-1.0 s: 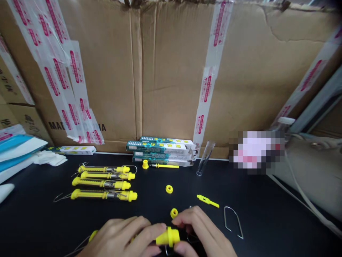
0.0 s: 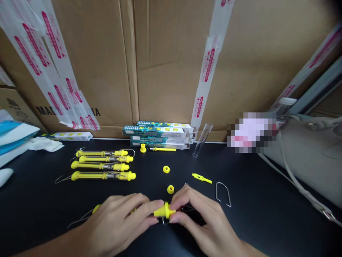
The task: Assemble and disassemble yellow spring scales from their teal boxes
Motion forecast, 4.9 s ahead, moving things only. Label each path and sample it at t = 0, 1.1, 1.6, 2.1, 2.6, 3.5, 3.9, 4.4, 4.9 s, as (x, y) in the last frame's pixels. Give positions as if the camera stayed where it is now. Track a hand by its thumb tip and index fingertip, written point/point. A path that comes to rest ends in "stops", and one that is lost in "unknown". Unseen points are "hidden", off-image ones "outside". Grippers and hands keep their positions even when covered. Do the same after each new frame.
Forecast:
right hand: (172, 213)/(172, 216) (171, 211)/(171, 206) unknown

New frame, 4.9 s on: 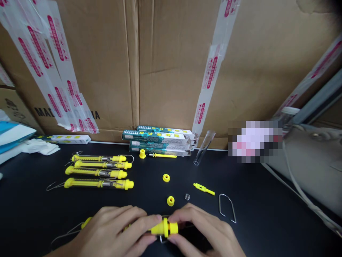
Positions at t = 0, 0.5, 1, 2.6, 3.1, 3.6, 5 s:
yellow spring scale: (128, 227) (129, 228) (126, 222) (134, 217) (129, 220) (124, 223) (118, 233)
yellow screw cap: (174, 228) (177, 230) (181, 221) (171, 210) stops
U-shaped metal handle: (165, 241) (166, 244) (186, 228) (174, 240) (176, 238) (177, 235) (169, 216)
left hand: (156, 236)/(160, 223) (158, 237)/(161, 223) (151, 229)/(158, 212) (150, 233)/(161, 228) unknown
right hand: (170, 237)/(172, 228) (172, 234)/(170, 226) (179, 224)/(178, 220) unknown

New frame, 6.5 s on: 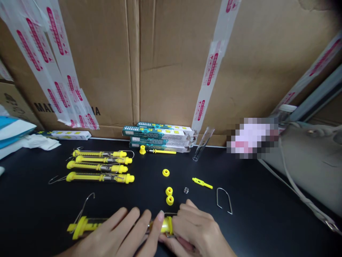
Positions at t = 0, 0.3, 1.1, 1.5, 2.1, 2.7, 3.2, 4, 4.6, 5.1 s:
yellow spring scale: (121, 227) (121, 228) (123, 228) (123, 229) (117, 211) (119, 209) (120, 209) (119, 211) (121, 214) (121, 216)
U-shaped metal handle: (176, 224) (177, 225) (178, 227) (179, 231) (174, 214) (220, 196) (220, 199) hidden hidden hidden
yellow slotted plastic rod: (203, 183) (203, 183) (203, 183) (203, 183) (203, 183) (203, 183) (202, 183) (176, 183) (173, 176) (160, 159)
left hand: (140, 242)/(158, 222) (141, 245)/(162, 223) (147, 243)/(160, 221) (147, 235)/(159, 218) (145, 211)/(151, 198) (147, 208)/(153, 201) (148, 208)/(153, 200) (148, 210)/(152, 203) (149, 215)/(154, 206) (148, 216)/(153, 208)
right hand: (164, 228)/(183, 249) (163, 226)/(180, 249) (163, 227)/(179, 250) (166, 232)/(182, 249) (170, 231)/(176, 237) (220, 193)/(223, 206) (207, 184)/(205, 180) (188, 183)/(178, 176) (182, 178)/(178, 178) (170, 159)/(166, 159)

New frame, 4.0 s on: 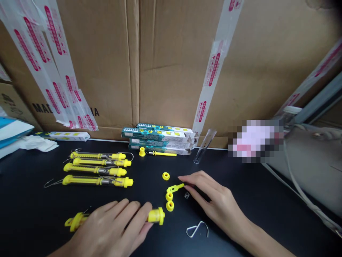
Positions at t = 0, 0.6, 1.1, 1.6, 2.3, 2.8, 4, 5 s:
yellow spring scale: (115, 219) (117, 221) (117, 224) (117, 222) (118, 221) (118, 221) (124, 213) (119, 221)
yellow screw cap: (170, 206) (170, 206) (170, 206) (170, 206) (170, 206) (170, 206) (170, 206) (157, 206)
yellow screw cap: (169, 196) (169, 196) (169, 196) (169, 196) (169, 196) (169, 196) (169, 196) (156, 198)
U-shaped metal handle: hidden hidden hidden hidden (221, 203) (201, 209) hidden (200, 209)
U-shaped metal handle: hidden hidden hidden hidden (227, 205) (203, 213) hidden (203, 214)
yellow slotted plastic rod: (176, 188) (173, 181) (161, 162) (179, 167) stops
metal hook with triangular loop: (197, 229) (197, 229) (197, 229) (197, 229) (197, 229) (197, 229) (180, 234) (177, 229)
left hand: (147, 218)/(151, 209) (148, 224)/(153, 212) (146, 225)/(151, 215) (147, 224)/(151, 213) (149, 222)/(152, 211) (148, 221)/(152, 209) (146, 215)/(155, 199) (145, 223)/(150, 211)
right hand: (189, 187)/(179, 180) (182, 183)/(178, 182) (170, 162)/(166, 162) (189, 168)/(182, 168) (224, 195)/(213, 187) (210, 198)/(198, 199) (186, 227)/(184, 235) (159, 207)/(149, 198)

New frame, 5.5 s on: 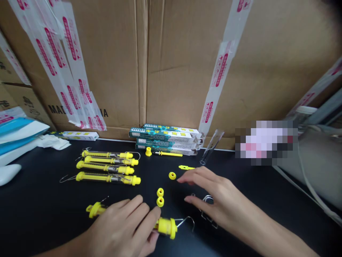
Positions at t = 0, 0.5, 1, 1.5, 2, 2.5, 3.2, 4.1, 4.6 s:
U-shaped metal handle: (207, 209) (207, 209) (207, 209) (207, 209) (207, 209) (211, 221) (211, 217) stops
U-shaped metal handle: (210, 213) (210, 213) (210, 213) (210, 213) (210, 213) (213, 227) stops
metal hook with triangular loop: (184, 223) (184, 223) (184, 223) (183, 222) (183, 201) stops
small metal coil spring: hidden (179, 193) (193, 189) (193, 189) (194, 188) (195, 188) (195, 188) (198, 190) (198, 190)
left hand: (156, 220)/(161, 210) (154, 223)/(162, 218) (156, 225)/(162, 218) (155, 222)/(163, 217) (153, 222)/(161, 212) (156, 221)/(162, 211) (157, 220)/(162, 211) (153, 223)/(160, 208) (157, 218)/(159, 201)
right hand: (188, 196)/(178, 185) (182, 192)/(175, 192) (194, 190)/(189, 187) (187, 219)/(183, 217) (194, 194)/(192, 195) (220, 209)/(210, 210) (197, 187)/(188, 187) unknown

